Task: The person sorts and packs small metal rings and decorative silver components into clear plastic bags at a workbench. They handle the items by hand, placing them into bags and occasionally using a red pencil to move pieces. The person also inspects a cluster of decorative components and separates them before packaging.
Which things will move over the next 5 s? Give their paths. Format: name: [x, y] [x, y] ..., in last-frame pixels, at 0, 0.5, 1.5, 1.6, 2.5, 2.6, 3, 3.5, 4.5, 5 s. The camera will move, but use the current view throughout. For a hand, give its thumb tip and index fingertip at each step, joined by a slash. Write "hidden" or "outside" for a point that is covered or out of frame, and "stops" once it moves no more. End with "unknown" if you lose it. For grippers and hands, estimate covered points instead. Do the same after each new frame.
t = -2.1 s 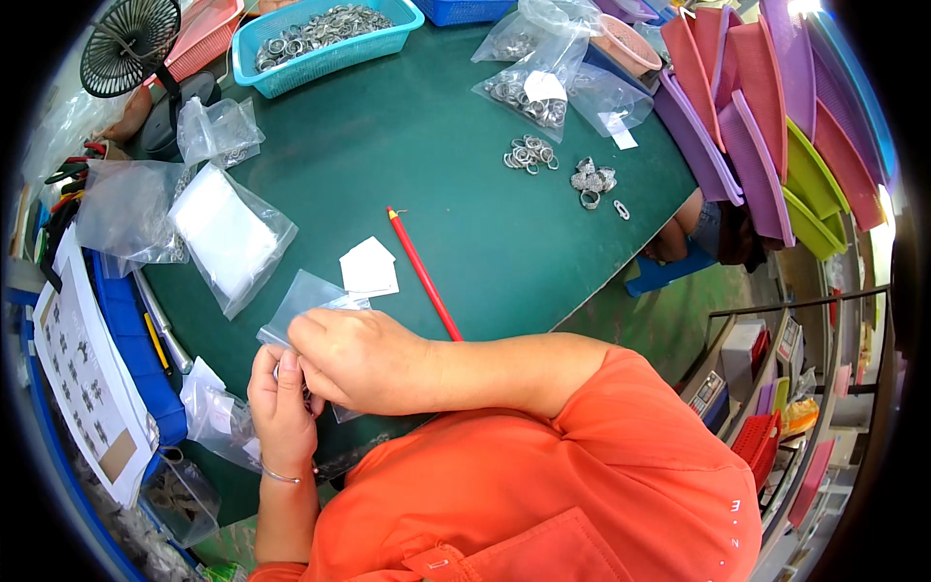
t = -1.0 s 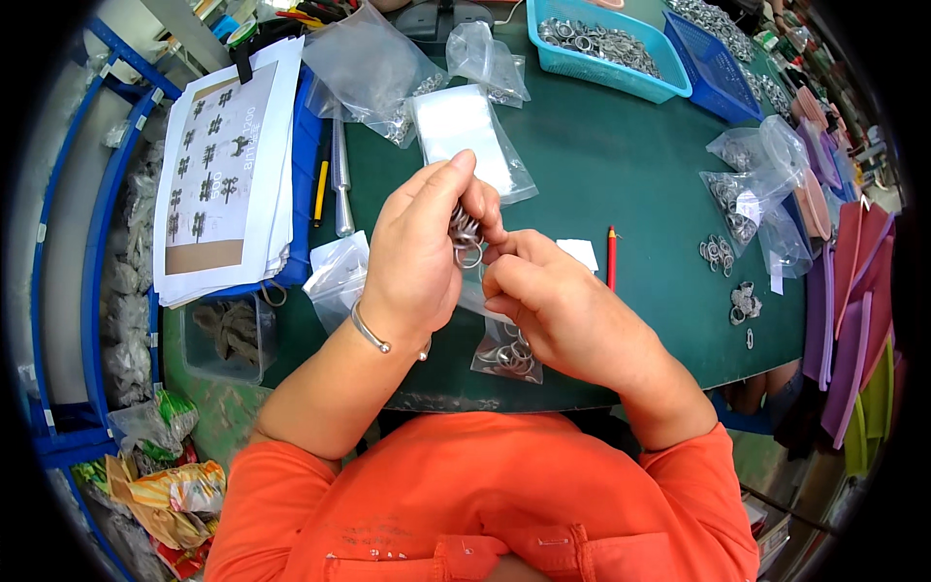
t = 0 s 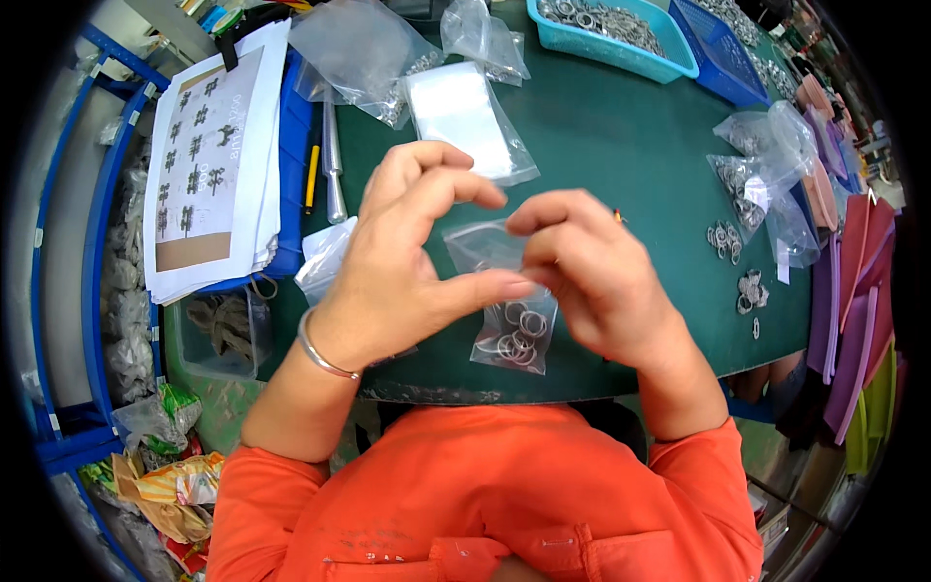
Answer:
bunch of thin metal rings: [502, 280] [532, 329] [453, 357] [454, 357] [419, 314] stops
small clear zip bag: [487, 255] [538, 344] [472, 339] [473, 339] [422, 275] stops
white paper slips: [584, 239] [584, 239] [584, 239] [584, 239] [564, 243] [565, 243] [571, 201] [545, 218] [552, 222] [552, 222]
large labelled bag of rings: [749, 189] [749, 189] [749, 189] [749, 189] [749, 189] [749, 189] [749, 189] [749, 189] [741, 159] [652, 109]
left hand: [496, 244]/[488, 192] [510, 350]/[516, 350] [505, 284]/[505, 275] [506, 282]/[505, 275] [535, 312]/[541, 299] [542, 310]/[546, 301] [540, 298]/[544, 293] [540, 299]/[543, 293] [529, 305]/[531, 299] [524, 308]/[527, 298]
right hand: [538, 268]/[538, 260] [569, 353]/[579, 333] [518, 274]/[518, 252] [515, 275]/[515, 253] [569, 268]/[572, 268] [569, 268]/[573, 265] [584, 216]/[582, 209] [554, 255]/[549, 230] [780, 140]/[767, 139] [796, 142]/[808, 158]

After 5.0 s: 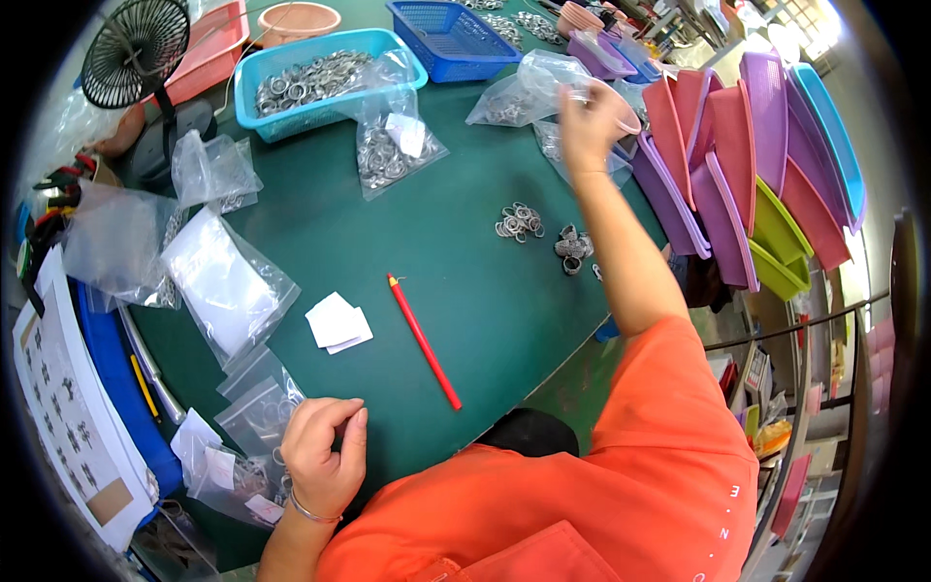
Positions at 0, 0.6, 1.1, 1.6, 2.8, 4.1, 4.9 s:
red pencil: [423, 342] [423, 342] [457, 294] [533, 257] stops
bunch of chunky studded silver rings: [573, 249] [573, 249] [573, 249] [572, 241] [386, 403] hidden hidden
left hand: [359, 413]/[354, 406] [362, 516]/[281, 465] unknown
right hand: [562, 85]/[583, 91] [569, 133]/[590, 120] [473, 304]/[471, 294] [556, 236]/[566, 218] [400, 416]/[378, 392] [403, 412]/[397, 375] [404, 409]/[401, 371]

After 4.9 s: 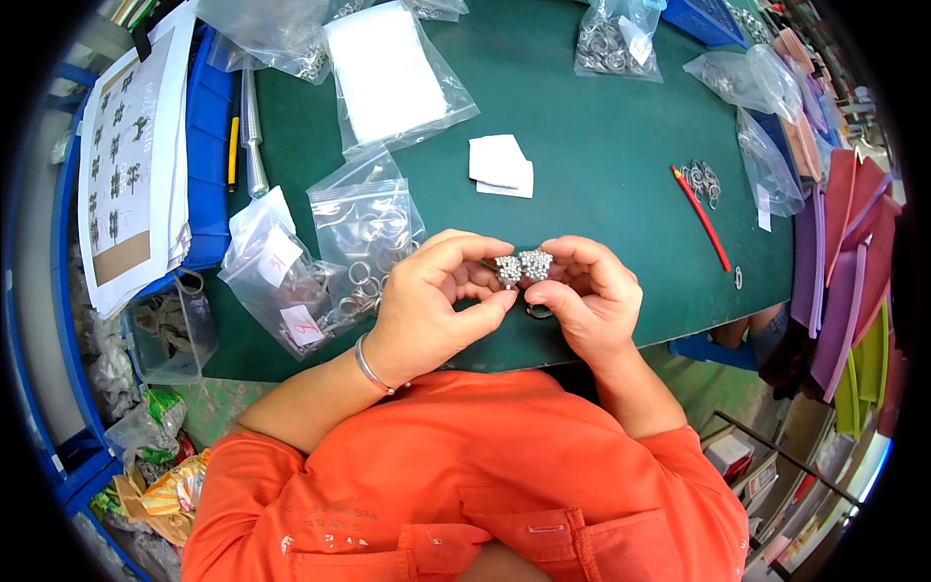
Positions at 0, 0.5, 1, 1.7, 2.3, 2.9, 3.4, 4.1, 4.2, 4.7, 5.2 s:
studded silver ring: [508, 269] [506, 263] [504, 258] [504, 263] [509, 272] [513, 276] [516, 276] [497, 339] [480, 350] stops
studded silver ring: [535, 265] [536, 261] [535, 264] [537, 265] [539, 270] [540, 271] [560, 266] [517, 338] [506, 336] stops
studded silver ring: hidden hidden hidden hidden hidden hidden hidden [555, 276] [555, 276] [552, 274] [584, 285]
left hand: [507, 294]/[509, 251] [505, 289]/[502, 243] [500, 283]/[496, 236] [498, 289]/[483, 221] [495, 292]/[498, 241] [499, 297]/[500, 261] [499, 304]/[489, 247] [493, 354]/[500, 330] [479, 358]/[492, 339] [518, 293]/[528, 269] [510, 282]/[540, 269]
right hand: [522, 289]/[542, 247] [525, 283]/[542, 242] [520, 290]/[542, 250] [521, 287]/[543, 253] [525, 288]/[540, 258] [537, 285]/[570, 228] [548, 287]/[575, 253] [520, 351]/[530, 339] [513, 354]/[513, 343] [556, 284]/[558, 268] [582, 276]/[573, 261]

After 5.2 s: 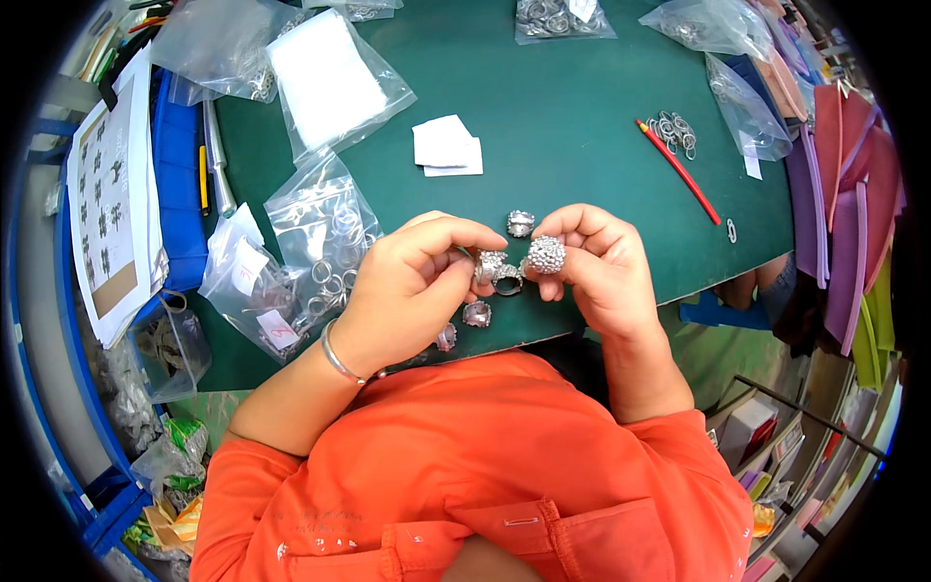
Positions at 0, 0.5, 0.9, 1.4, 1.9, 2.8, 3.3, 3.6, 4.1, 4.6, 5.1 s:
studded silver ring: [490, 266] [480, 259] [486, 260] [477, 259] [478, 260] [480, 264] [473, 255] [476, 259] [474, 262] [443, 298] hidden
studded silver ring: [545, 255] [534, 258] [527, 252] [509, 263] [509, 261] [514, 262] [513, 254] [514, 260] [510, 263] [474, 300] [474, 300]
studded silver ring: hidden hidden hidden hidden hidden hidden hidden hidden hidden [530, 269] [553, 271]
left hand: [467, 262]/[496, 244] [486, 288]/[460, 206] [482, 292]/[469, 236] [476, 284]/[462, 218] [475, 286]/[469, 228] [458, 259]/[473, 244] [463, 282]/[447, 219] [465, 291]/[447, 226] [471, 291]/[451, 228] [442, 310]/[447, 283] [498, 255]/[506, 248]
right hand: [544, 246]/[533, 231] [531, 247]/[523, 235] [527, 245]/[511, 234] [508, 253]/[492, 240] [509, 252]/[492, 237] [525, 247]/[499, 231] [517, 281]/[531, 218] [513, 283]/[552, 208] [503, 282]/[515, 250] [552, 267]/[545, 253] [553, 264]/[542, 256]

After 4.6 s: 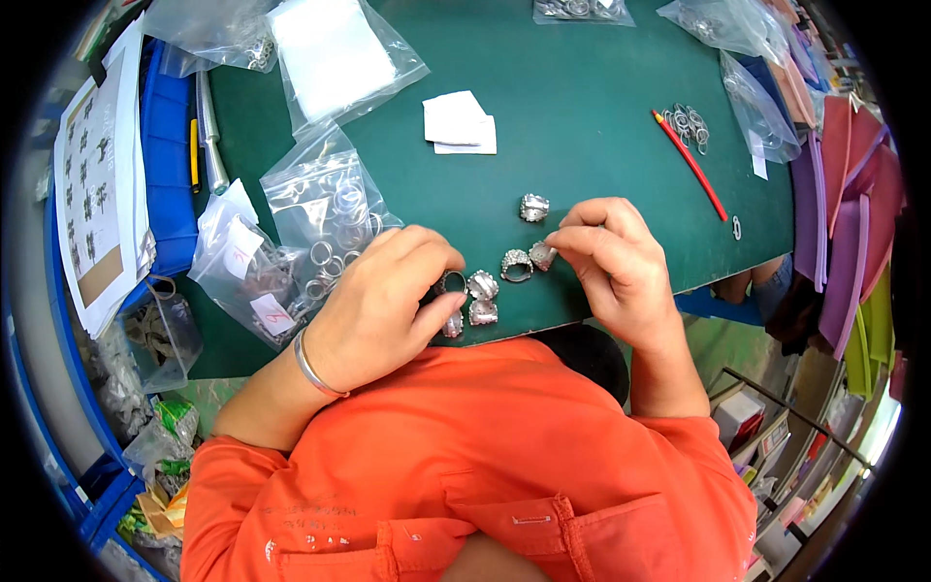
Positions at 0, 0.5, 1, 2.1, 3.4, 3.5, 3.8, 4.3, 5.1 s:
studded silver ring: [543, 256] [566, 259] [549, 268] [542, 250] [532, 252] [529, 254] [504, 261] [493, 263] [473, 267]
studded silver ring: [516, 265] [520, 251] [508, 256] [498, 249] [488, 223] [488, 223] [485, 226] [496, 239] [529, 253]
left hand: [450, 295]/[457, 268] [511, 240]/[520, 233] [471, 216]/[494, 233] [485, 271]/[487, 226] [464, 228]/[484, 194] [464, 230]/[482, 195] [473, 242]/[469, 193] [479, 262]/[478, 203] [450, 255]/[466, 253]
right hand: [565, 255]/[560, 240] [566, 252]/[555, 243] [542, 254]/[528, 251] [539, 239]/[527, 230] [526, 246]/[520, 233] [524, 249]/[519, 236] [526, 258]/[522, 245] [513, 251]/[513, 236] [529, 246]/[516, 236]

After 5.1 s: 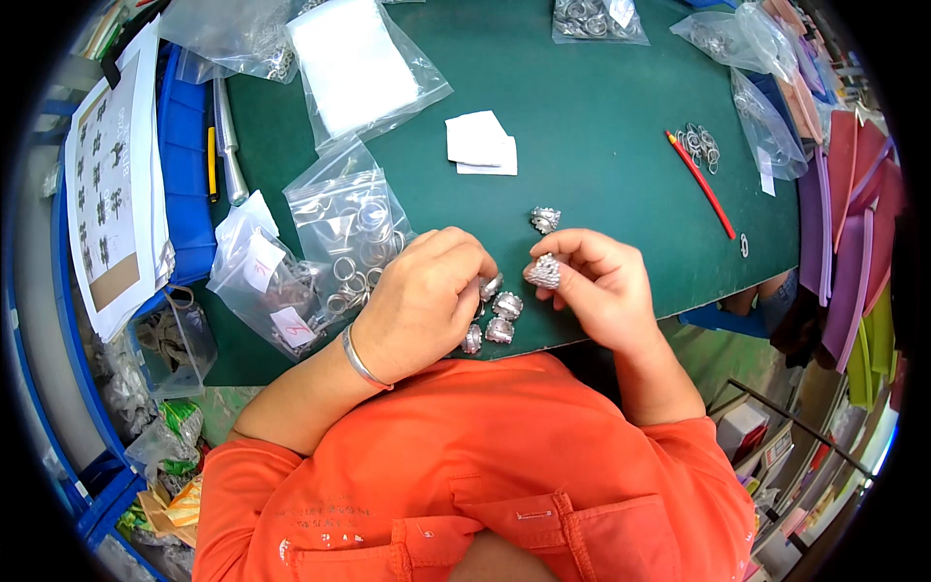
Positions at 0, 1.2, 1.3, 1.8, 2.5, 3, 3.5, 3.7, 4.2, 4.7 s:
studded silver ring: [490, 285] [495, 242] stops
studded silver ring: [544, 272] [555, 254] [540, 248] hidden hidden hidden hidden hidden hidden hidden
chunky silver ring: [545, 220] [468, 261] [473, 262] hidden hidden hidden hidden hidden [470, 224] [470, 224]
small pronged metal piece: hidden hidden hidden hidden hidden hidden hidden hidden outside [434, 170]
left hand: [469, 274]/[485, 272] [470, 274]/[479, 249] [469, 300]/[474, 253] [473, 312]/[479, 231] [498, 276]/[486, 220] [489, 267]/[485, 225] [474, 264]/[471, 227] [474, 269]/[470, 235] [464, 259]/[461, 233] [412, 196]/[408, 157]
right hand: [545, 265]/[532, 255] [553, 247]/[549, 238] [555, 251]/[542, 244] [502, 317]/[491, 271] [514, 257]/[514, 225] [564, 48]/[568, 37] unknown

